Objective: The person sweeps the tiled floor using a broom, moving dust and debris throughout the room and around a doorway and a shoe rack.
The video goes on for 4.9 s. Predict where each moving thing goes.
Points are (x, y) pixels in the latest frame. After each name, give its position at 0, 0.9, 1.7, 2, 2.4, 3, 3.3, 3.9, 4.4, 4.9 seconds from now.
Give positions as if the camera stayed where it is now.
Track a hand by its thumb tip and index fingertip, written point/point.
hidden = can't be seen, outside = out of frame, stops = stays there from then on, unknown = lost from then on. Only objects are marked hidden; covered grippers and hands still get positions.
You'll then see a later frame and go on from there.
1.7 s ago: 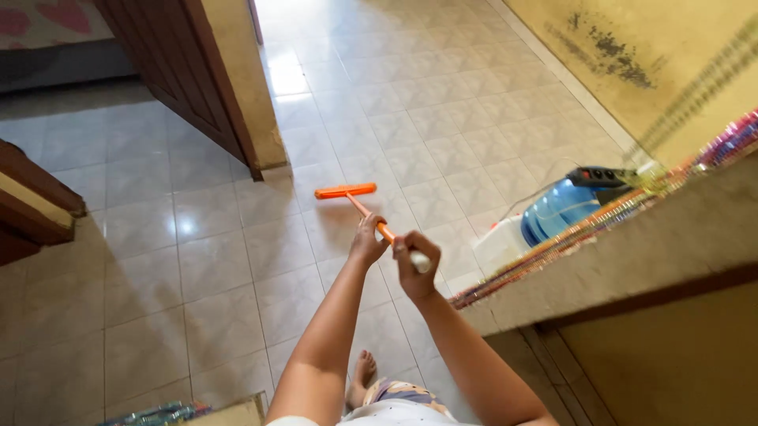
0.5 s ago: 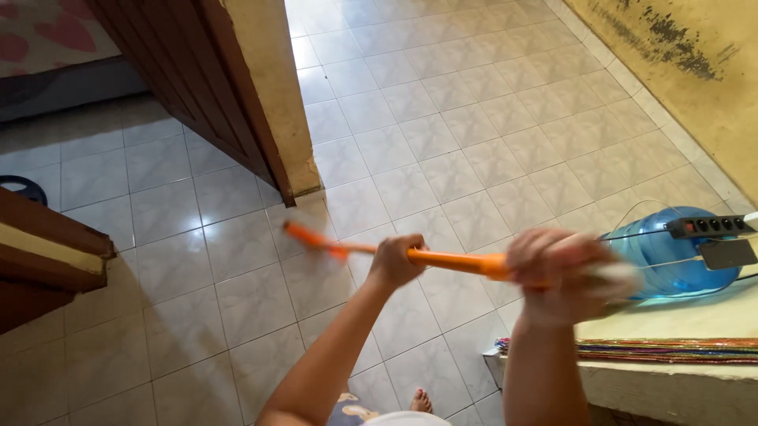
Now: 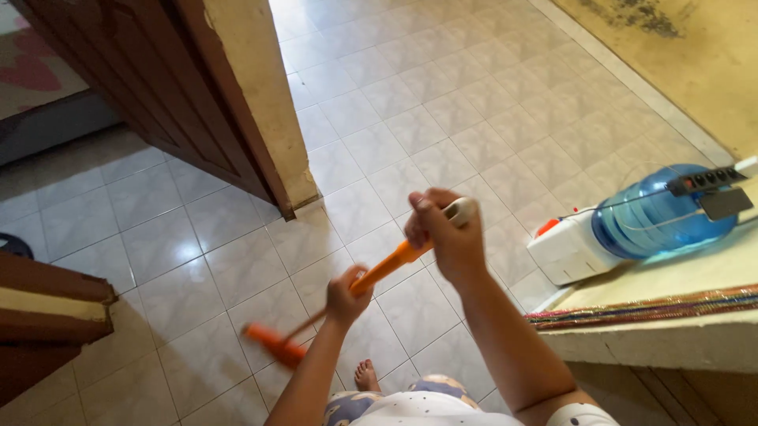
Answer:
orange broom: (370, 278) (281, 311) (571, 247) (545, 273) (453, 228) (603, 291) (476, 221) (577, 245) (512, 194) (527, 183)
left hand: (370, 282)/(367, 276) (284, 316)/(289, 297) (539, 256)/(547, 245) (520, 278)/(526, 272) (439, 225)/(441, 217) (603, 317)/(584, 317) (470, 242)/(470, 243) (570, 281)/(569, 280) (510, 230)/(505, 230) (529, 203)/(526, 203)
right hand: (420, 200)/(430, 230) (316, 242)/(316, 254) outside (689, 215)/(674, 238) (507, 243)/(503, 258) (665, 202)/(674, 215) (524, 195)/(527, 214) outside (585, 131)/(578, 156) (668, 165)/(653, 177)

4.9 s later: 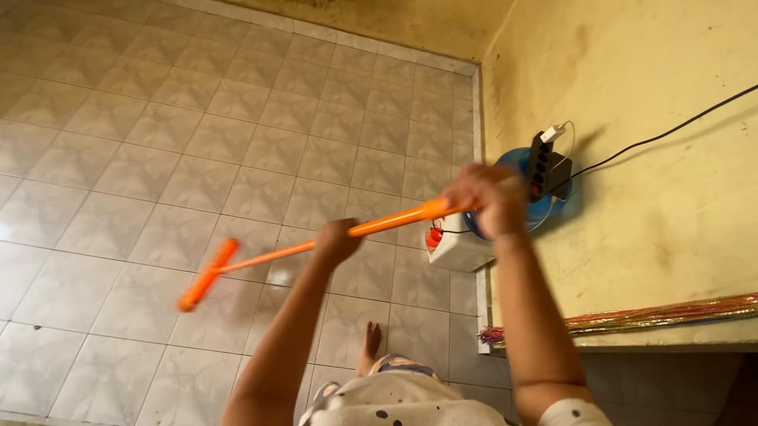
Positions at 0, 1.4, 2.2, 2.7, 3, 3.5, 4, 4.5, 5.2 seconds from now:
orange broom: (360, 230) (480, 173) (458, 188) (458, 222) (425, 227) (420, 189) (420, 93) (326, 96) (397, 34)
left hand: (365, 228)/(362, 228) (468, 200)/(474, 203) (447, 215)/(451, 199) (446, 237)/(453, 226) (403, 239)/(409, 231) (408, 202)/(412, 200) (415, 132)/(418, 133) (319, 120)/(319, 117) (392, 74)/(391, 71)
right hand: (472, 171)/(469, 186) (573, 44)/(563, 86) (585, 47)/(570, 87) (542, 128)/(533, 160) (529, 151)/(521, 180) (542, 133)/(532, 155) outside (382, 50)/(380, 53) outside

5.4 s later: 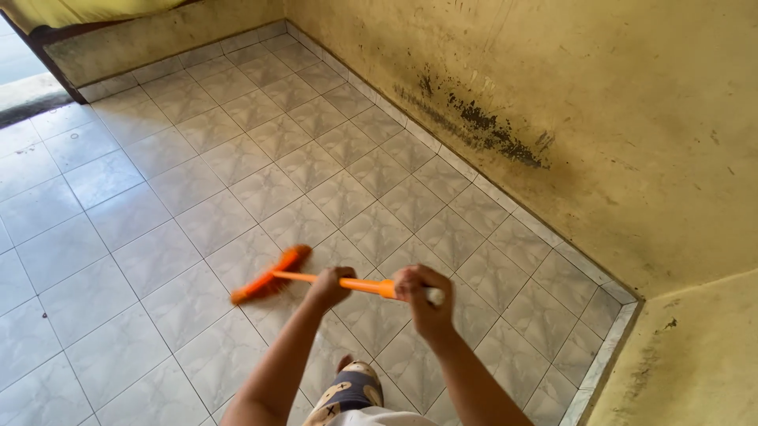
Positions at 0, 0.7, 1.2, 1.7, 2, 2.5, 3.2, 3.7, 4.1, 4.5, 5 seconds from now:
orange broom: (351, 283) (546, 230) (410, 172) (546, 97) (544, 92) (406, 113) (487, 26) (374, 40) outside outside outside
left hand: (352, 281)/(356, 277) (544, 253)/(551, 259) (395, 189)/(400, 184) (524, 131)/(528, 120) (517, 131)/(529, 130) (386, 127)/(379, 120) (468, 73)/(473, 71) (361, 75)/(351, 56) outside (372, 30)/(372, 25) outside
right hand: (411, 270)/(414, 289) (605, 137)/(599, 158) (478, 124)/(475, 136) outside outside/(604, 3) (470, 79)/(471, 81) outside outside outside outside outside

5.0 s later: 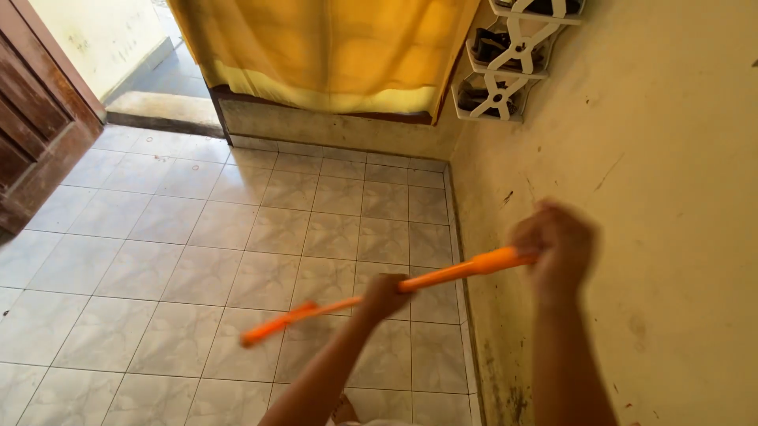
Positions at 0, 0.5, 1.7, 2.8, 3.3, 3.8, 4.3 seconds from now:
orange broom: (415, 283) (419, 235) (415, 115) (227, 180) (163, 122) (132, 198) (111, 74)
left hand: (410, 293)/(406, 290) (421, 256)/(418, 258) (409, 154)/(409, 152) (242, 202)/(237, 202) (193, 136)/(192, 139) (159, 238)/(167, 235) (135, 104)/(138, 95)
right hand: (541, 212)/(538, 240) (501, 137)/(495, 175) (464, 12)/(458, 39) (189, 80)/(211, 90) (155, 114)/(157, 109) (74, 113)/(97, 117) (63, 20)/(81, 27)

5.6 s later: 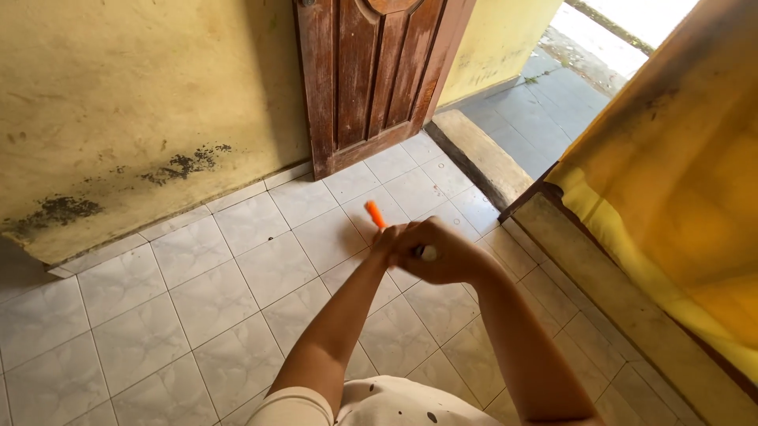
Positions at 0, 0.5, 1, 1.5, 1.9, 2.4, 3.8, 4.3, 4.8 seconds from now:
orange broom: (385, 232) (293, 273) (352, 201) (323, 117) (236, 197) (300, 112) (350, 73) (368, 104) (403, 106)
left hand: (416, 234)/(419, 234) (286, 292)/(292, 293) (349, 228)/(366, 220) (330, 161)/(329, 165) (240, 222)/(255, 221) (348, 133)/(356, 135) (371, 118)/(376, 114) (385, 140)/(387, 137) (418, 152)/(427, 146)
right hand: (403, 254)/(406, 256) (372, 176)/(368, 191) (380, 127)/(387, 143) outside/(351, 24) (276, 134)/(280, 146) (290, 59)/(300, 71) outside (372, 35)/(366, 51) (410, 37)/(402, 54)

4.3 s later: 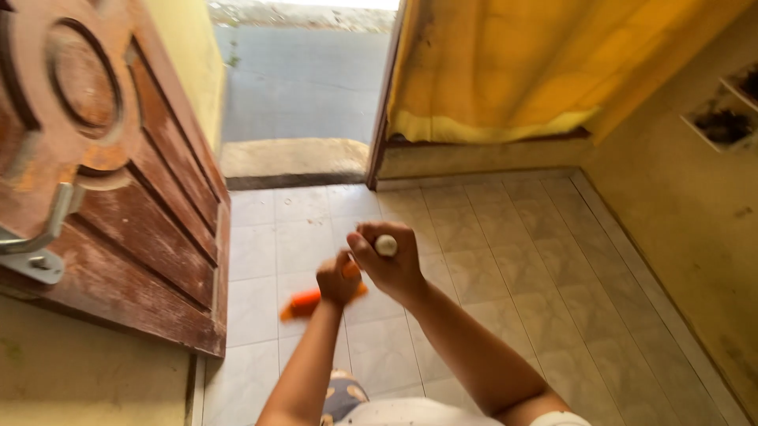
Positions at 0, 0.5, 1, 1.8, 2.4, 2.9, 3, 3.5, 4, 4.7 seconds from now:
orange broom: (351, 270) (409, 239) (400, 234) (475, 240) (401, 188) (578, 210) (554, 202) (506, 177) (616, 155) (569, 108)
left hand: (353, 259)/(352, 255) (407, 239)/(408, 228) (404, 246)/(409, 237) (474, 277)/(475, 279) (397, 202)/(405, 197) (558, 247)/(572, 248) (528, 234)/(539, 234) (483, 197)/(486, 196) (591, 197)/(593, 201) (543, 141)/(543, 137)
right hand: (351, 234)/(370, 256) (476, 216)/(474, 236) (434, 182)/(437, 204) (546, 135)/(544, 136) (478, 168)/(472, 177) (679, 116)/(678, 130) (672, 119)/(667, 137) (640, 146)/(632, 162) (727, 38)/(725, 72) (723, 26)/(722, 41)

